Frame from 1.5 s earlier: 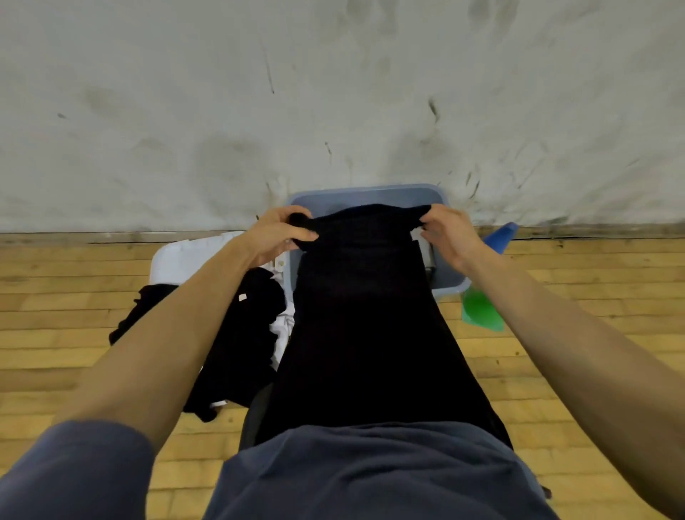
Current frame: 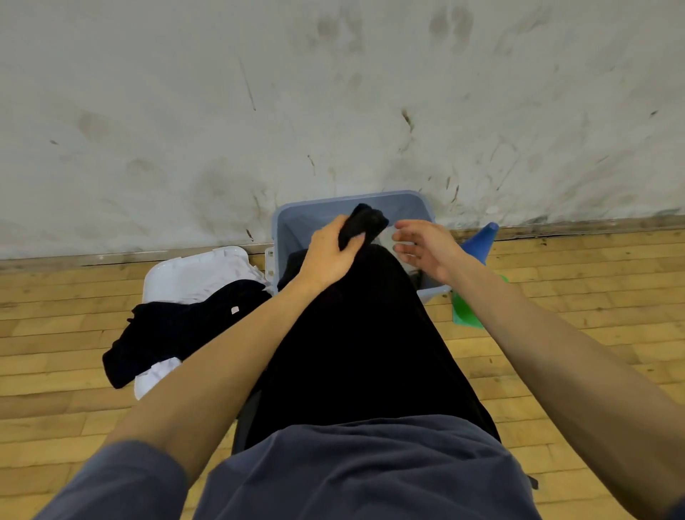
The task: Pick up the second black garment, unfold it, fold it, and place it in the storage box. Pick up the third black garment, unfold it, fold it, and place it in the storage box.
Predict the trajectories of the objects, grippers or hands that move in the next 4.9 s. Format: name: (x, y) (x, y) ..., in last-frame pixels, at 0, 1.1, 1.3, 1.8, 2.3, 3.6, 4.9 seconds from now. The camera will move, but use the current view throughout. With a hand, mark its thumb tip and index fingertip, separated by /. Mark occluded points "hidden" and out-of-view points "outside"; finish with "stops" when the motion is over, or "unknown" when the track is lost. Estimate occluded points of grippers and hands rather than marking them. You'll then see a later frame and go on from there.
black garment: (359, 227) (345, 229) (347, 250) (361, 265) (362, 270) (353, 258) (353, 258)
black garment: (182, 327) (182, 327) (182, 327) (182, 327) (182, 327) (182, 327) (200, 329)
left hand: (359, 232)/(357, 223) (334, 204)/(339, 210) (338, 226)/(339, 230) (352, 246)/(357, 250) (354, 245)/(349, 247) (244, 235)/(251, 235) (200, 299)/(202, 301)
right hand: (398, 231)/(392, 227) (356, 252)/(358, 251) (354, 273)/(355, 271) (365, 286)/(367, 288) (371, 288)/(373, 294) (269, 243)/(269, 246) (231, 297)/(236, 296)

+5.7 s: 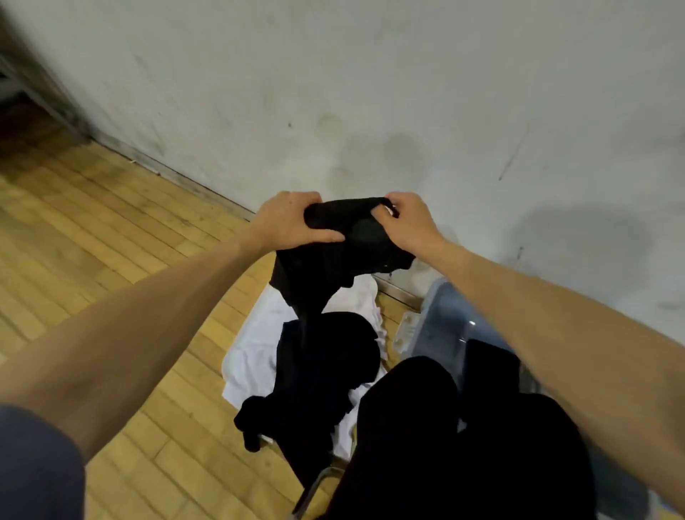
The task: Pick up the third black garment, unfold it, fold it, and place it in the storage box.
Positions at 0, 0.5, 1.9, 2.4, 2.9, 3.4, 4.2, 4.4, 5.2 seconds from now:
black garment: (334, 244) (398, 221) (564, 222) (507, 266) (497, 271) (526, 275) (534, 276) (567, 250) (608, 279)
left hand: (345, 233)/(317, 222) (408, 172)/(382, 187) (653, 50)/(644, 105) (596, 64)/(631, 117) (519, 160)/(541, 192) (475, 120)/(449, 156) (457, 125)/(445, 144) (435, 123)/(415, 150) (405, 184)/(401, 190)
right hand: (374, 207)/(382, 221) (538, 162)/(564, 191) outside outside/(653, 179) outside/(674, 231) outside outside outside outside

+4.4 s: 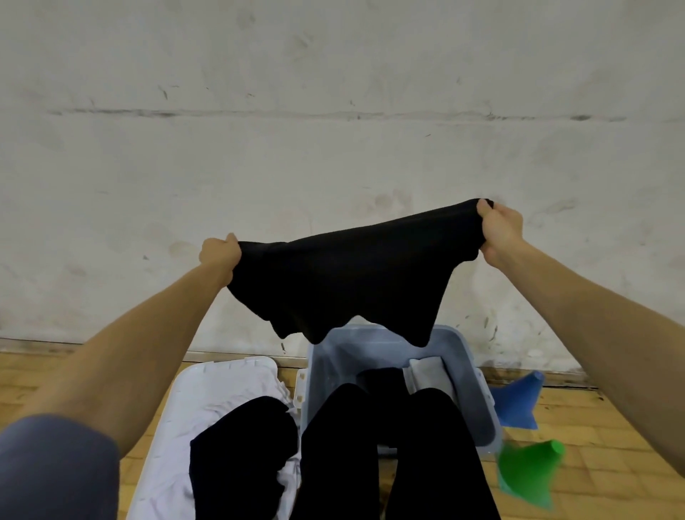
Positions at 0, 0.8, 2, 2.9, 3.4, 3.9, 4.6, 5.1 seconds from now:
black garment: (359, 279) (388, 286) (369, 313) (354, 301) (364, 303) (357, 306) (328, 293) (335, 313)
left hand: (236, 234)/(233, 252) (236, 274)/(239, 278) (254, 268)/(264, 257) (336, 229)/(331, 232) (357, 243)/(361, 238) (350, 249)/(356, 244) (327, 231)/(331, 226) (274, 272)/(276, 260)
right hand: (478, 204)/(471, 205) (506, 196)/(493, 201) (476, 271)/(488, 269) (406, 235)/(419, 219) (385, 247)/(386, 225) (368, 254)/(376, 232) (352, 309)/(358, 307) (404, 269)/(399, 267)

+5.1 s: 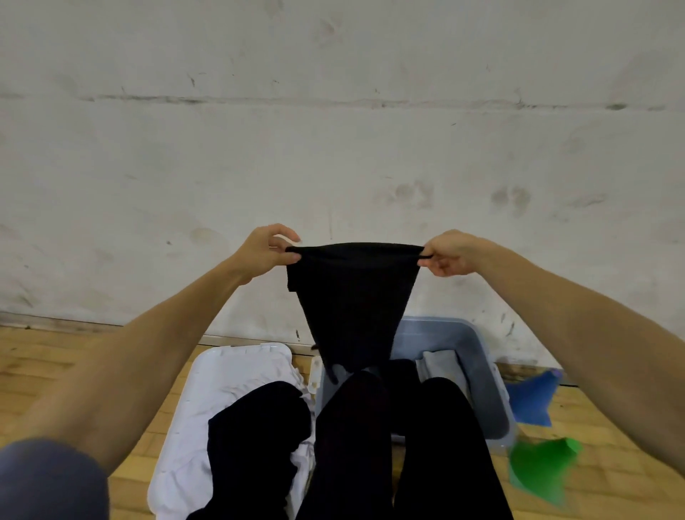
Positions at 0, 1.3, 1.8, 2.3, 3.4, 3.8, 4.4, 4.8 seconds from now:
black garment: (354, 300) (371, 288) (390, 305) (401, 371) (396, 403) (392, 398) (396, 364) (400, 418)
left hand: (296, 258)/(298, 246) (338, 242)/(340, 251) (343, 262)/(349, 273) (349, 342)/(356, 354) (344, 372)/(341, 382) (374, 362)/(373, 376) (347, 349)/(353, 337) (331, 396)/(344, 402)
right hand: (425, 259)/(420, 257) (422, 234)/(411, 241) (448, 257)/(435, 263) (464, 345)/(450, 352) (448, 370)/(450, 390) (418, 364)/(420, 386) (451, 349)/(444, 340) (477, 417)/(460, 425)

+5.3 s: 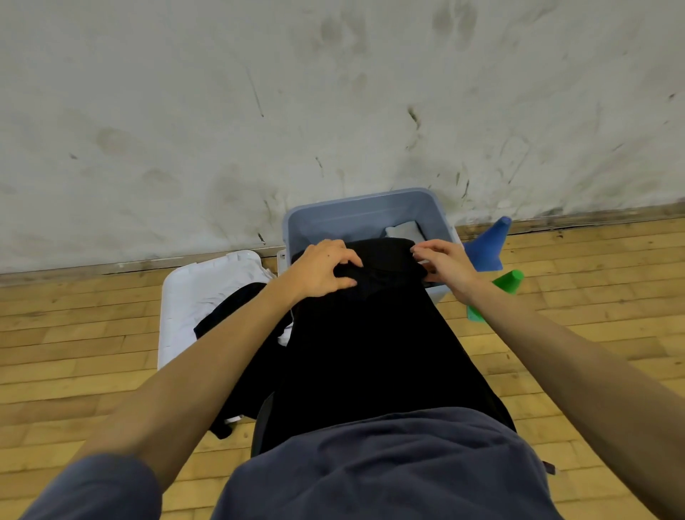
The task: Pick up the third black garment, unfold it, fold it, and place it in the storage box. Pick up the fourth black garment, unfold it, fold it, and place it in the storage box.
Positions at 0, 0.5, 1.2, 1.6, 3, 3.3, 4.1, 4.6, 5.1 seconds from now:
black garment: (364, 268) (366, 267) (357, 198) (352, 183) (375, 273) (372, 267) stops
black garment: (252, 359) (252, 359) (252, 359) (252, 359) (252, 359) (252, 359) (252, 359) (239, 324) (239, 327)
left hand: (356, 282)/(361, 263) (356, 289)/(356, 275) (353, 197)/(360, 187) (339, 159)/(345, 159) (363, 247)/(364, 245) (352, 244)/(355, 243) (233, 244)/(241, 243) (220, 323)/(225, 317) (221, 306)/(218, 307)
right hand: (414, 250)/(410, 252) (425, 270)/(414, 249) (405, 218)/(406, 206) (363, 195)/(365, 198) (386, 291)/(388, 293) (374, 290)/(371, 296) (268, 253)/(268, 257) (255, 297)/(254, 296) (256, 290)/(259, 287)

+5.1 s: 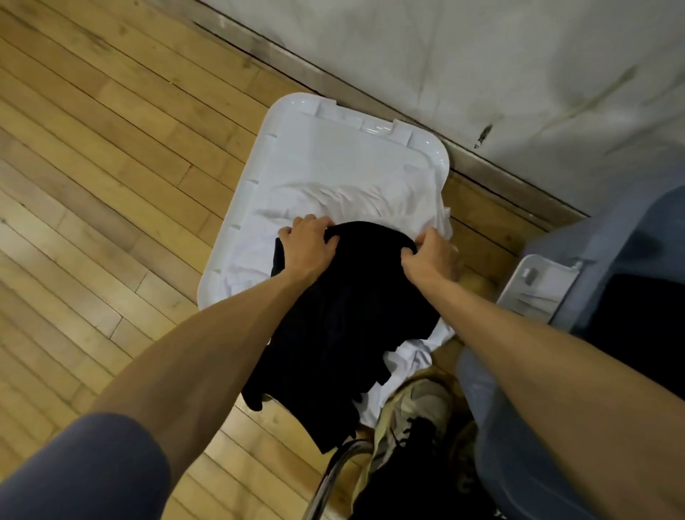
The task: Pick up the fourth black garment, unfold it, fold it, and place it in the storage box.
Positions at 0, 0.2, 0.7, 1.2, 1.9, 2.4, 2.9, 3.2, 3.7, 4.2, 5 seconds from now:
black garment: (342, 316) (343, 322) outside hidden hidden hidden hidden hidden hidden hidden hidden
left hand: (335, 233)/(329, 225) (326, 232)/(326, 230) (240, 221)/(247, 252) unknown
right hand: (405, 246)/(414, 244) (407, 245)/(416, 245) (442, 244)/(440, 265) unknown

